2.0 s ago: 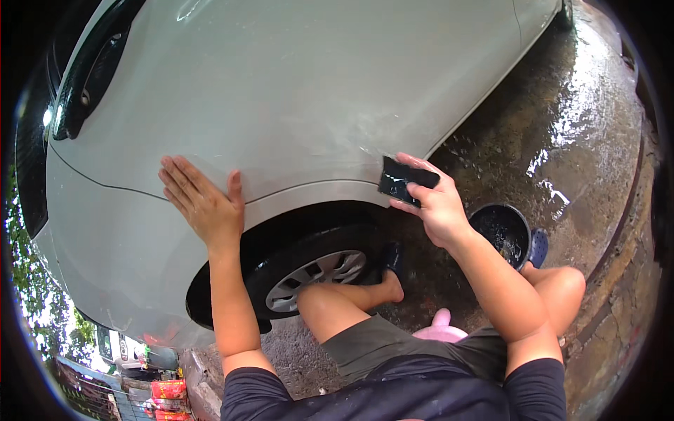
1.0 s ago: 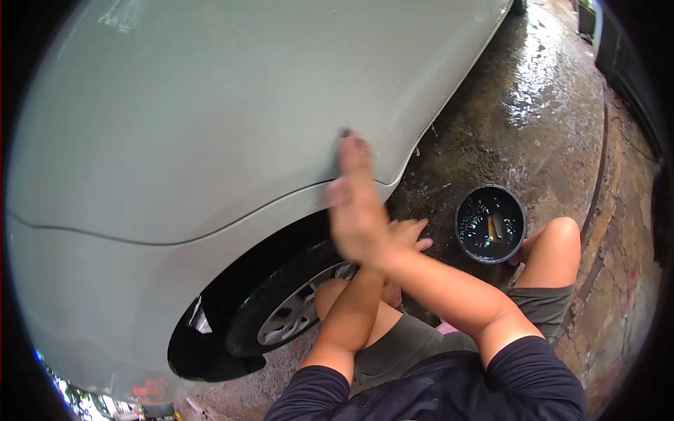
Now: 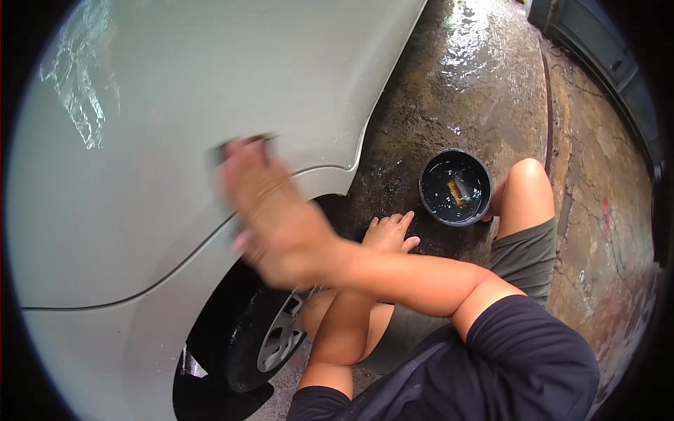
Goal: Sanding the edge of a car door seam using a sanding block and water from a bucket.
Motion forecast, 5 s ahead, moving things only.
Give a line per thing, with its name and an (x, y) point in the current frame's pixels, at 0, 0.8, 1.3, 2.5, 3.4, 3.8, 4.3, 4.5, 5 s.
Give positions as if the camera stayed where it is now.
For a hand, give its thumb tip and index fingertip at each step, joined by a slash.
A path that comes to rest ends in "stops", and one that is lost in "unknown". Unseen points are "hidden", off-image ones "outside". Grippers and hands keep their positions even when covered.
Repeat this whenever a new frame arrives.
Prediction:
black folded sandpaper: (242, 151) (272, 153) (366, 165) (343, 156) (341, 160) (347, 158) (336, 150) (296, 177) (337, 157)
left hand: (413, 240)/(407, 212) (422, 239)/(416, 209) (416, 241)/(405, 222) (423, 245)/(414, 225) (427, 242)/(425, 222) (426, 239)/(419, 220) (430, 239)/(424, 220) (431, 238)/(426, 218) (430, 237)/(423, 214)
right hand: (257, 215)/(262, 142) (266, 230)/(272, 159) (341, 171)/(351, 150) (310, 162)/(330, 152) (315, 161)/(332, 153) (314, 165)/(329, 152) (302, 161)/(322, 145) (280, 179)/(300, 158) (306, 178)/(324, 154)

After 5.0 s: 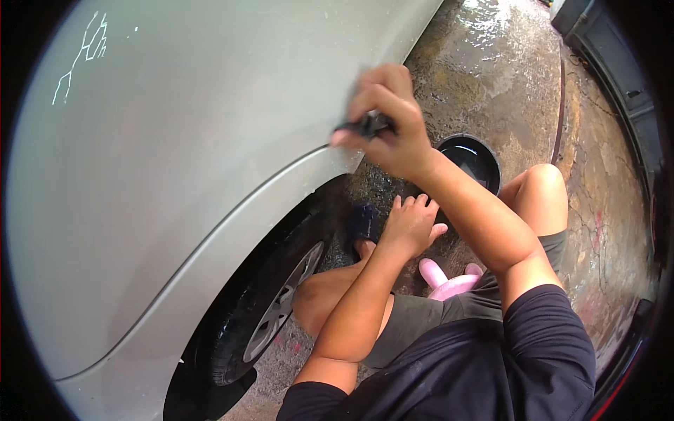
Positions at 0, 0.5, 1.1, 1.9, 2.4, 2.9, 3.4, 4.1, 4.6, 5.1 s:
black folded sandpaper: (366, 126) (365, 124) (438, 151) (390, 131) (327, 138) (351, 123) (371, 129) (417, 126) (446, 173) (441, 168)
left hand: (442, 228)/(436, 201) (443, 229)/(434, 206) (407, 159)/(408, 153) (372, 189)/(352, 177) (361, 186)/(356, 180) (364, 184)/(357, 176) (353, 181)/(350, 176) (316, 227)/(203, 268) (361, 177)/(347, 122) (257, 188)/(121, 214)
right hand: (318, 150)/(348, 120) (326, 146)/(359, 112) (422, 156)/(428, 151) (367, 137)/(371, 118) (294, 139)/(317, 118) (309, 136)/(346, 116) (317, 131)/(348, 120) (396, 127)/(413, 121) (434, 175)/(440, 166) (431, 169)/(437, 163)

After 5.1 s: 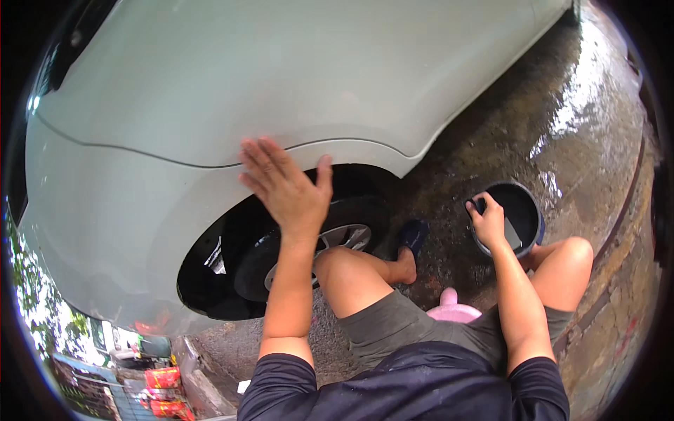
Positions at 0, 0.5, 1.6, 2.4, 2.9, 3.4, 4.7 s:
black folded sandpaper: (477, 206) (489, 205) (490, 215) (506, 244) (416, 161) (398, 157) (377, 151)
left hand: (328, 157)/(263, 136) (392, 160)/(387, 127) (361, 413)/(396, 419) (443, 259)/(447, 244) (444, 279)/(449, 264) (447, 283)/(460, 265) (447, 265)/(456, 258)
right hand: (468, 205)/(476, 202) (479, 207)/(487, 198) (486, 222)/(496, 214) (509, 243)/(509, 239) (379, 149)/(388, 148) (382, 141)/(389, 148) (361, 140)/(369, 142)

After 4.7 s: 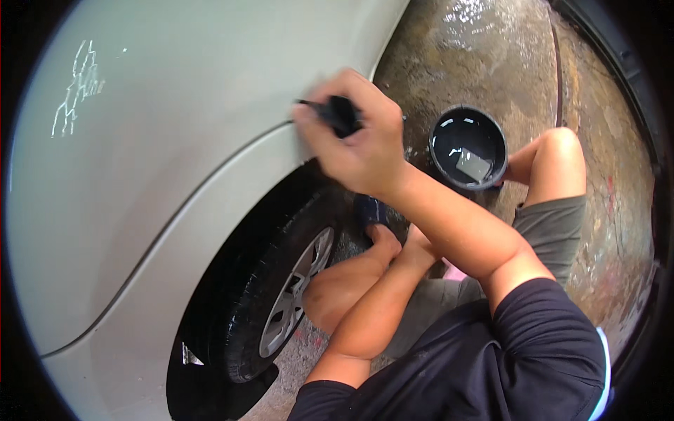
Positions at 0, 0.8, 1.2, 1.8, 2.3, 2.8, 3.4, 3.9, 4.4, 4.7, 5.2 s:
black folded sandpaper: (335, 115) (359, 100) (332, 101) (337, 104) (350, 106) (329, 91) (301, 127) (350, 106) (372, 96) (372, 92) (304, 99)
left hand: (451, 219)/(450, 206) (469, 235)/(463, 206) (470, 240)/(462, 209) (479, 237)/(475, 205) (476, 223)/(471, 195) (476, 223)/(472, 196) (479, 217)/(475, 195) (482, 211)/(478, 185) (463, 212)/(465, 187) (461, 207)/(460, 184) (469, 208)/(466, 177)
right hand: (301, 108)/(318, 106) (332, 93)/(345, 87) (316, 92)/(334, 88) (311, 101)/(325, 92) (318, 105)/(329, 97) (289, 98)/(301, 88) (261, 122)/(278, 113) (317, 106)/(330, 102) (334, 100)/(349, 91) (346, 90)/(360, 85) (269, 120)/(284, 98)

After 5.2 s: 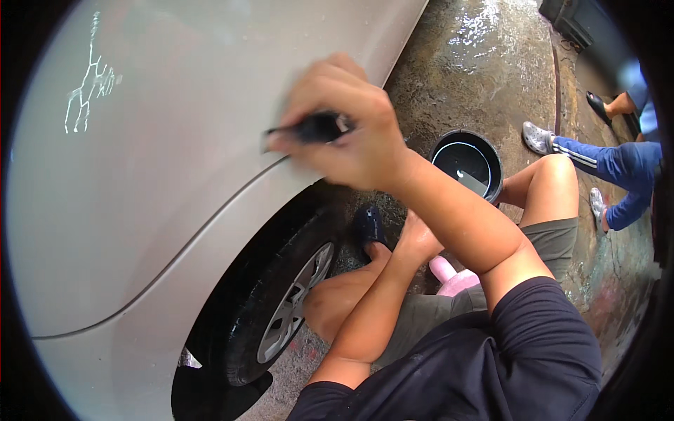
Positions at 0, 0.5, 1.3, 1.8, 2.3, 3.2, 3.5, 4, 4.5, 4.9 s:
black folded sandpaper: (314, 128) (372, 119) (407, 121) (412, 173) (357, 114) (313, 117) (257, 155) (226, 172) (256, 146) (194, 199)
left hand: (459, 227)/(457, 199) (463, 222)/(459, 197) (397, 230)/(388, 209) (333, 179)/(311, 109) (392, 214)/(384, 169) (413, 224)/(399, 191) (419, 223)/(402, 191) (431, 221)/(411, 189) stops
right hand: (282, 145)/(298, 127) (339, 122)/(354, 117) (386, 118)/(395, 120) (394, 170)/(401, 170) (342, 105)/(347, 113) (270, 107)/(287, 117) (221, 129)/(242, 138) (222, 141)/(244, 138) (225, 136)/(236, 132) (194, 188)/(191, 186)

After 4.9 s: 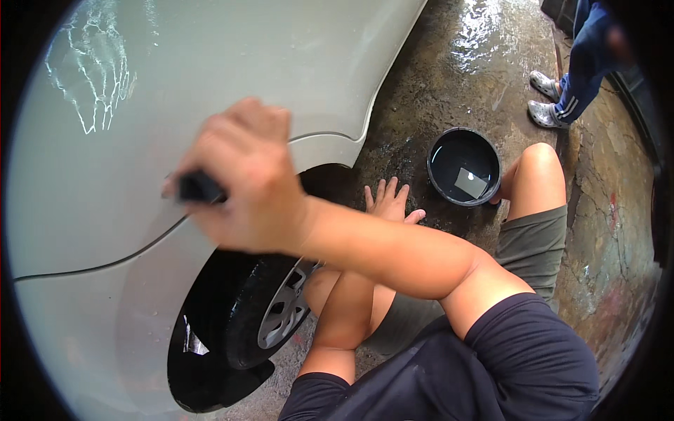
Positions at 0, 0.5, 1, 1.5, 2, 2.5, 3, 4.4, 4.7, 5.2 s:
black folded sandpaper: (198, 187) (256, 147) (427, 173) (444, 182) (401, 128) (400, 189) (431, 184) (424, 185) (426, 181) (454, 174)
left hand: (421, 217)/(401, 187) (389, 213)/(369, 182) (297, 186)/(251, 136) (317, 194)/(294, 137) (195, 168)/(93, 172) (318, 149)/(311, 98) (268, 193)/(207, 166) (270, 190)/(183, 190) (231, 196)/(127, 233) (335, 153)/(317, 94)
right hand: (198, 180)/(196, 177) (230, 143)/(240, 141) (417, 170)/(424, 167) (440, 181)/(445, 179) (392, 130)/(394, 128) (388, 184)/(391, 183) (421, 181)/(423, 179) (416, 183)/(415, 179) (422, 179)/(420, 171) (447, 181)/(446, 171)

